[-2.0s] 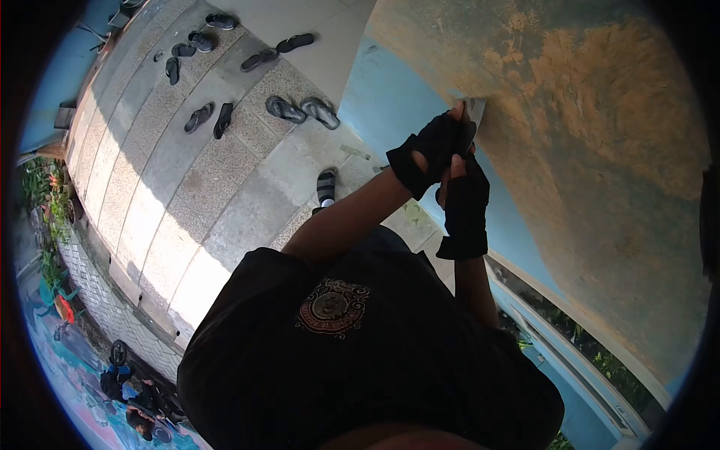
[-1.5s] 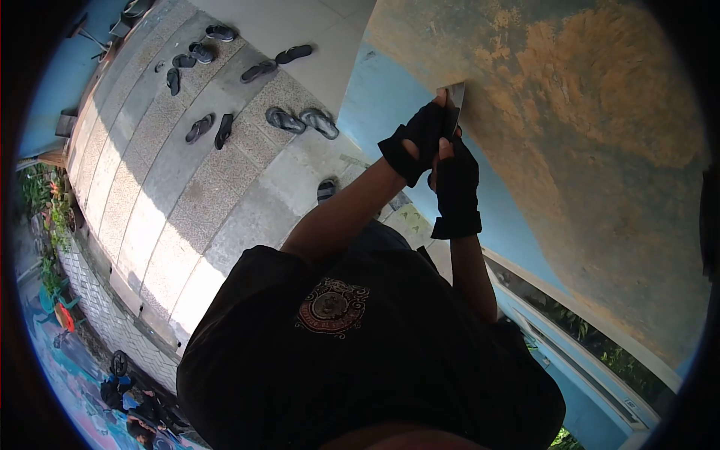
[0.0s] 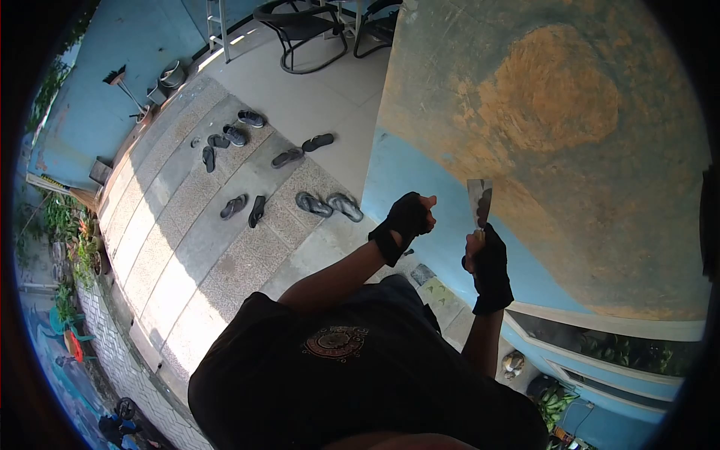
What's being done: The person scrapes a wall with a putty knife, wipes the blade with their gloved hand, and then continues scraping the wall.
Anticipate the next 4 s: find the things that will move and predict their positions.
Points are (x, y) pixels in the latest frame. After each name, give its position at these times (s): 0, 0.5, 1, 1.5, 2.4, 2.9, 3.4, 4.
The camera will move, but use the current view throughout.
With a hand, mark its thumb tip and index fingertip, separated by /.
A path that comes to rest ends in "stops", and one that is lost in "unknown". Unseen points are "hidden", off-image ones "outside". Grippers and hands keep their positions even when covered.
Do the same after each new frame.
metal putty knife with wooden handle: (479, 214) (484, 230) (494, 282) (494, 273) (476, 225) (471, 192) (470, 189) (469, 187)
left hand: (428, 198)/(431, 206) (442, 220)/(441, 233) (505, 446)/(522, 440) outside (437, 234)/(423, 242) (456, 177)/(479, 191) (455, 167)/(474, 186) (454, 163)/(472, 187)
right hand: (469, 232)/(469, 234) (470, 251)/(474, 232) (482, 298)/(486, 296) (483, 292)/(484, 279) (468, 240)/(463, 233) (468, 213)/(464, 221) (467, 205)/(462, 210) (464, 203)/(459, 207)

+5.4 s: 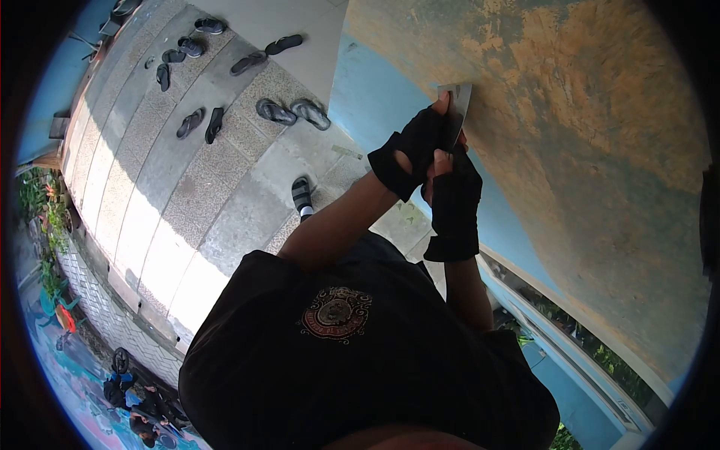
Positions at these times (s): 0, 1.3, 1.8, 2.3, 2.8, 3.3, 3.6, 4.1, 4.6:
metal putty knife with wooden handle: (452, 126) (458, 134) (464, 134) (464, 133) (466, 132) (453, 127) (452, 126) stops
right hand: (441, 155)/(433, 163) (442, 158)/(437, 170) (448, 159)/(438, 161) (450, 156)/(444, 170) (447, 155)/(443, 158) (437, 155)/(430, 159) (437, 151)/(430, 160) (429, 146)/(422, 152) (433, 151)/(425, 163)

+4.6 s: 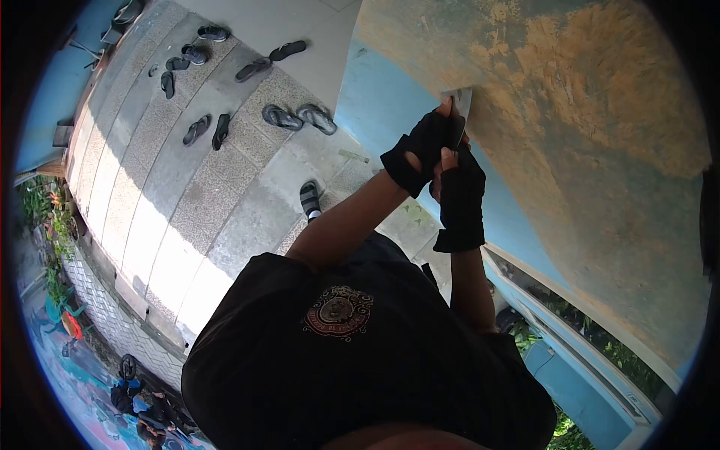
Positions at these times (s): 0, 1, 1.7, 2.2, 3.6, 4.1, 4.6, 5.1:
metal putty knife with wooden handle: (456, 126) (458, 123) (440, 113) (365, 124) (500, 254) (501, 304) (489, 290) (463, 234)
left hand: (443, 100)/(461, 132) (442, 93)/(461, 123) (425, 90)/(444, 120) (369, 162)/(376, 161) (432, 300)/(442, 279) (449, 297)/(466, 295) (456, 288)/(470, 298) (422, 258)/(438, 234)
right hand: (444, 151)/(437, 162) (448, 145)/(441, 152) (433, 139)/(426, 150) (353, 160)/(369, 125) (471, 269)/(495, 255) (473, 316)/(503, 303) (451, 307)/(485, 283) (420, 262)/(456, 230)

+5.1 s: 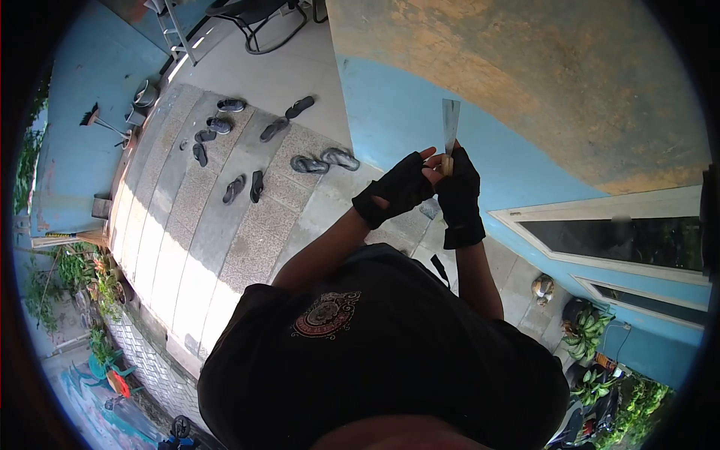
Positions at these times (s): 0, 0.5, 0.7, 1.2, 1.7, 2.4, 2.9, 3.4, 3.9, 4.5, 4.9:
metal putty knife with wooden handle: (450, 135) (399, 98) (409, 97) (445, 87) (429, 96) (440, 84) (432, 78) (421, 77) (418, 75) (416, 67) (427, 71)
left hand: (428, 170)/(438, 154) (393, 122)/(404, 118) (416, 124)/(401, 99) (442, 124)/(437, 107) (436, 123)/(438, 94) (409, 91)/(432, 86) (415, 71)/(438, 78) (407, 67)/(424, 82) (403, 65)/(420, 80) (400, 57)/(420, 72) (408, 57)/(428, 75)
right hand: (426, 170)/(446, 138) (388, 134)/(405, 100) (405, 124)/(413, 95) (443, 120)/(445, 85) (438, 130)/(438, 123) (444, 99)/(440, 104) (434, 85)/(433, 96) (422, 92)/(425, 104) (420, 89)/(422, 100) (420, 83)/(424, 95) (423, 84)/(425, 94)

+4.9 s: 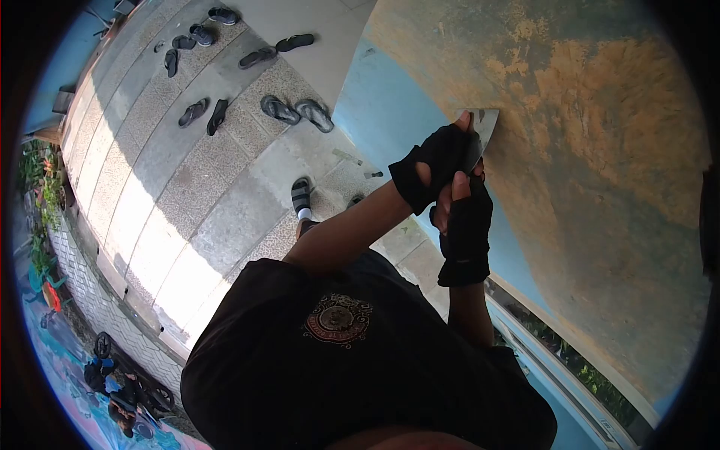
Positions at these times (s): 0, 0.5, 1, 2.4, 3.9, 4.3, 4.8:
metal putty knife with wooden handle: (474, 148) (473, 148) (471, 145) (471, 144) (434, 105) (463, 183) (426, 127)
left hand: (461, 108)/(472, 148) (460, 108)/(467, 143) (462, 109)/(468, 144) (459, 105)/(471, 139) (420, 83)/(435, 118) (379, 165)/(389, 171) (332, 158)/(326, 167)
right hand: (460, 168)/(454, 179) (460, 170)/(451, 184) (457, 168)/(449, 184) (455, 168)/(444, 173) (427, 136)/(424, 145) (457, 205)/(448, 210) (414, 154)/(420, 132)

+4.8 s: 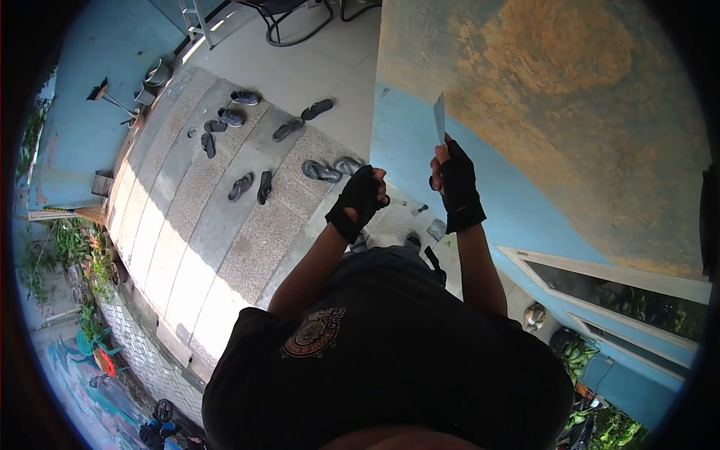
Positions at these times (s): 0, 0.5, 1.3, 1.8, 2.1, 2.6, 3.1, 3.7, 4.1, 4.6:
metal putty knife with wooden handle: (441, 127) (440, 151) (486, 145) (473, 133) (466, 129) (478, 133) (475, 129) (474, 131) (466, 127) (464, 126)
left hand: (382, 171)/(379, 179) (392, 171)/(394, 171) (495, 159)/(487, 137) (489, 146)/(478, 133) (481, 140)/(470, 124) (473, 137)/(460, 116) (460, 109)/(477, 126) (459, 110)/(476, 128) (452, 109)/(470, 127) (450, 105)/(466, 123)
right hand: (439, 146)/(439, 134) (429, 179)/(439, 157) (486, 173)/(483, 153) (478, 150)/(469, 134) (470, 148)/(463, 130) (475, 159)/(468, 153) (469, 158)/(464, 142) (464, 159)/(465, 158) (456, 159)/(457, 157) (455, 154)/(455, 152)

